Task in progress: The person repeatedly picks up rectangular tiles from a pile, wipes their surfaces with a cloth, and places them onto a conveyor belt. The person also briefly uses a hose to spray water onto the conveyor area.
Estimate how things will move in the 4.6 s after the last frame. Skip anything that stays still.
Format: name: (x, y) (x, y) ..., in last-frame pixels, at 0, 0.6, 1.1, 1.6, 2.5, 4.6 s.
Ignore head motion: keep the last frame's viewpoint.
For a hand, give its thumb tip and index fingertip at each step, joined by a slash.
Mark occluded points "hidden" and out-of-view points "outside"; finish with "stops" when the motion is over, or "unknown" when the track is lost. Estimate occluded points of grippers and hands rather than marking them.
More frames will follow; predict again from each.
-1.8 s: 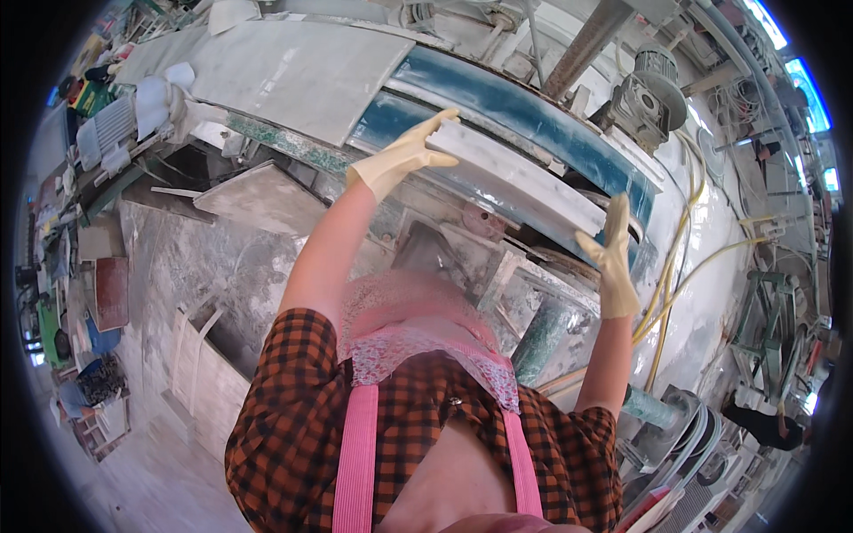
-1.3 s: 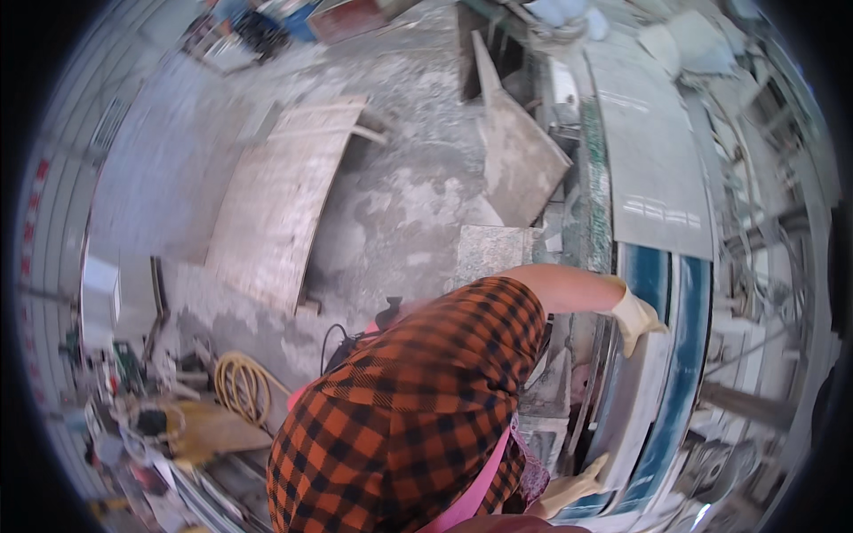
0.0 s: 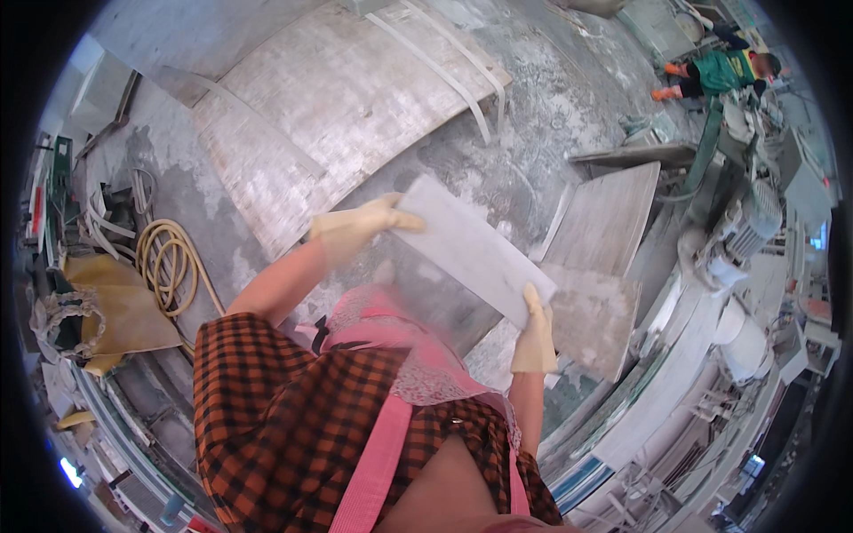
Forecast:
stack of white rectangular tiles: (472, 251) (426, 120) (444, 52) (440, 35) (388, 1) outside
left hand: (422, 229)/(418, 211) (365, 166)/(351, 169) (416, 85)/(405, 100) (431, 43)/(417, 62) (351, 22)/(348, 25) (555, 214)/(570, 231)
right hand: (531, 290)/(524, 284) (476, 83)/(468, 91) (469, 9)/(464, 21) (448, 7)/(443, 16) outside (394, 4)/outside

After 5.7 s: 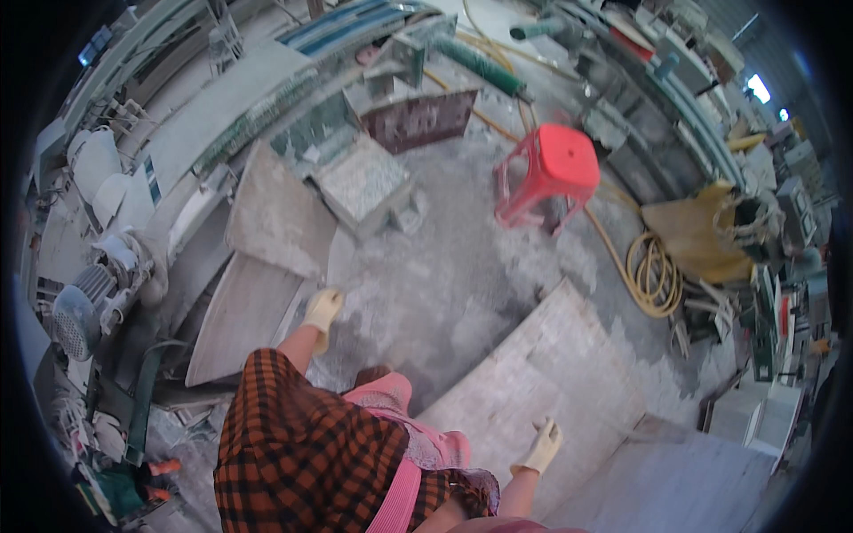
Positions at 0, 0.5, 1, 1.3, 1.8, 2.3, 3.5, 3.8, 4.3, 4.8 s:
left hand: (341, 294)/(338, 294) (303, 291)/(304, 294) (343, 275)/(342, 280) (352, 290)/(358, 293) (338, 249)/(338, 249) (382, 335)/(386, 332) (152, 159)/(149, 168) (155, 161)/(154, 166) (256, 99)/(248, 93) (281, 93)/(266, 93)
right hand: (550, 421)/(546, 422) (524, 367)/(521, 372) (569, 218)/(566, 224) (535, 179)/(533, 175) (448, 72)/(454, 84) (307, 55)/(306, 54) (323, 43)/(327, 40) (323, 43)/(328, 39) (324, 45)/(330, 42) (325, 49)/(329, 47)

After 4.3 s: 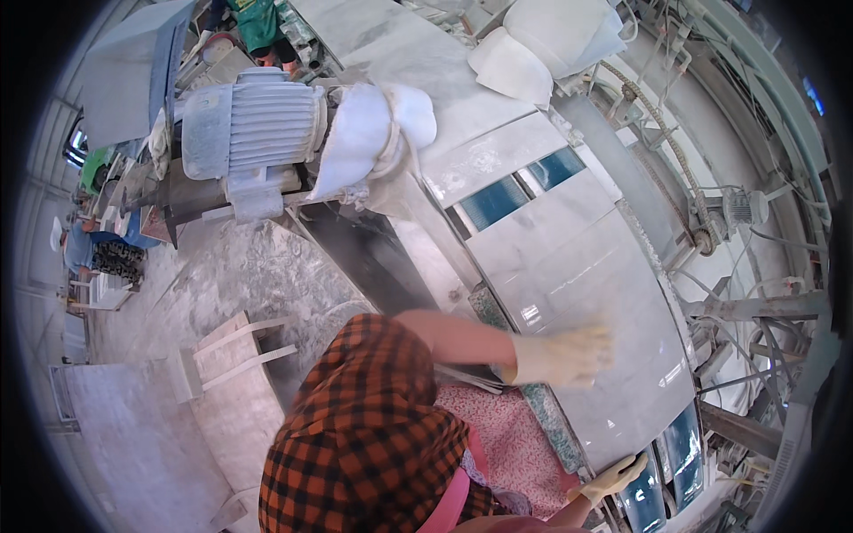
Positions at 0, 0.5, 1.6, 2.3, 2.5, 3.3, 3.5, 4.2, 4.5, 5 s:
white rectangular tile: (640, 420) (640, 420) (640, 420) (640, 420) (640, 420) (640, 420) (640, 420) (648, 420) (650, 427) (665, 443)
left hand: (587, 382)/(609, 362) (574, 420)/(593, 391) (357, 390)/(357, 387) (356, 399)/(356, 398) (361, 398)/(362, 396) (388, 402)/(388, 399) (419, 417)/(415, 411) (398, 410)/(397, 407) (395, 413)/(398, 411) (526, 406)/(529, 390)
right hand: (636, 458)/(645, 454) (636, 450)/(644, 446) (633, 421)/(640, 423) (634, 423)/(641, 424) (634, 426)/(640, 426) (627, 452)/(633, 451) (646, 442)/(653, 439) (667, 414)/(672, 400) (655, 420)/(671, 404) (662, 443)/(680, 425)

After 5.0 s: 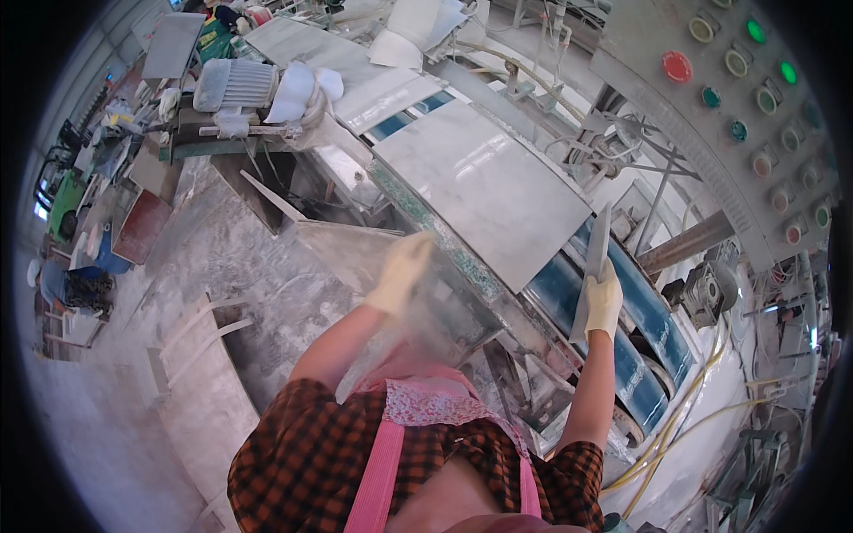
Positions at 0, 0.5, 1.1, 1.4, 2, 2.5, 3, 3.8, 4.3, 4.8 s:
white rectangular tile: (593, 266) (596, 272) (599, 278) (576, 244) (576, 244) (566, 230) (562, 226) (568, 233) stops
white rectangular tile: (546, 243) (547, 238) (562, 222) (554, 242) hidden hidden hidden hidden hidden hidden
white rectangular tile: hidden hidden (520, 212) (520, 212) (525, 210) (537, 220) hidden hidden hidden hidden
white rectangular tile: hidden hidden hidden hidden hidden (492, 188) (492, 188) (536, 218) hidden hidden
left hand: (429, 244)/(430, 236) (566, 257)/(560, 218) (563, 236)/(560, 218) (560, 221)/(562, 225) (536, 221)/(531, 186) (537, 200)/(537, 198) (533, 207)/(525, 181) (539, 199)/(532, 199) (492, 176)/(485, 145) (491, 155)/(487, 154)
right hand: (594, 276)/(607, 257) (597, 281)/(610, 259) (599, 283)/(609, 261) (579, 243)/(589, 229) (574, 250)/(592, 229) (566, 231)/(581, 212) (566, 219)/(576, 222) (573, 219)/(582, 221) (568, 227)/(588, 222) (569, 228)/(590, 223)

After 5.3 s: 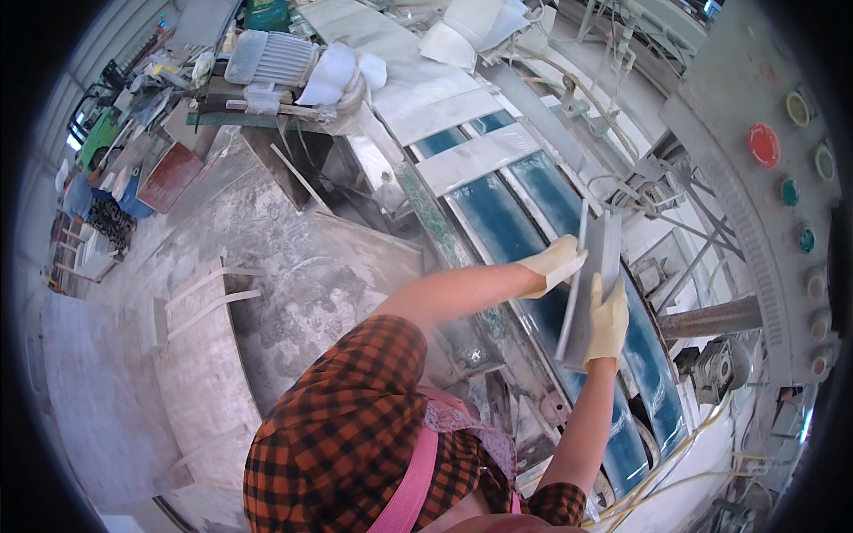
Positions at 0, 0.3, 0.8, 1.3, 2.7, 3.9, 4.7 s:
white rectangular tile: (598, 286) (592, 287) (594, 292) (595, 292) (551, 309) (551, 319) (563, 324)
white rectangular tile: (477, 157) (477, 157) (482, 155) (567, 243) hidden hidden hidden
left hand: (587, 254)/(582, 253) (532, 201)/(528, 194) (494, 169)/(484, 146) (542, 217)/(547, 224) (526, 233)/(538, 225) (531, 233)/(542, 240) (517, 271)/(520, 253)
right hand: (597, 278)/(623, 275) (588, 282)/(622, 274) (589, 288)/(621, 282) (593, 286)/(623, 283) (567, 359)/(614, 325) (555, 387)/(587, 391) (565, 374)/(600, 364)

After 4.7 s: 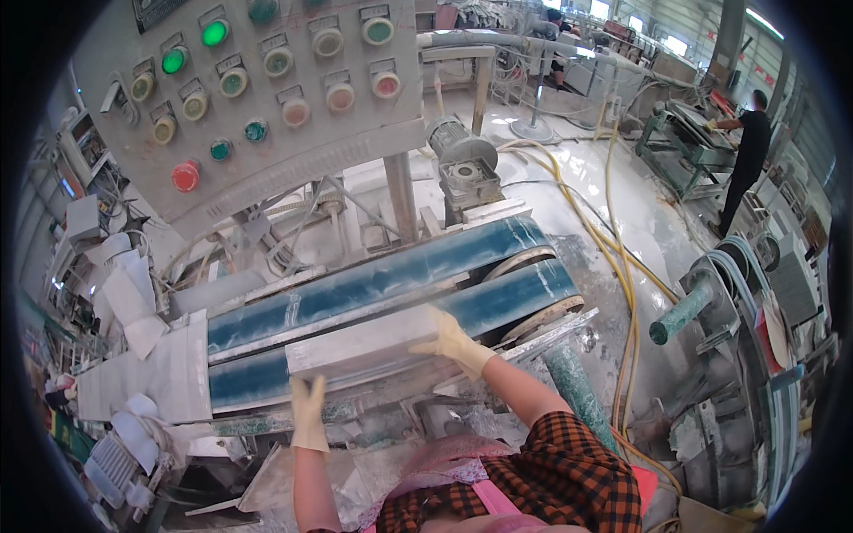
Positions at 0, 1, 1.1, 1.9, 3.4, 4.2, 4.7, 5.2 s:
white rectangular tile: (363, 344) (387, 331) (388, 330) (381, 338) outside outside outside outside
left hand: (312, 370)/(303, 360) (337, 380)/(312, 367) (338, 379)/(313, 368) (336, 368)/(301, 344) outside outside outside outside
right hand: (412, 350)/(412, 314) (436, 334)/(435, 304) (437, 332)/(437, 301) (440, 331)/(442, 319) outside unknown

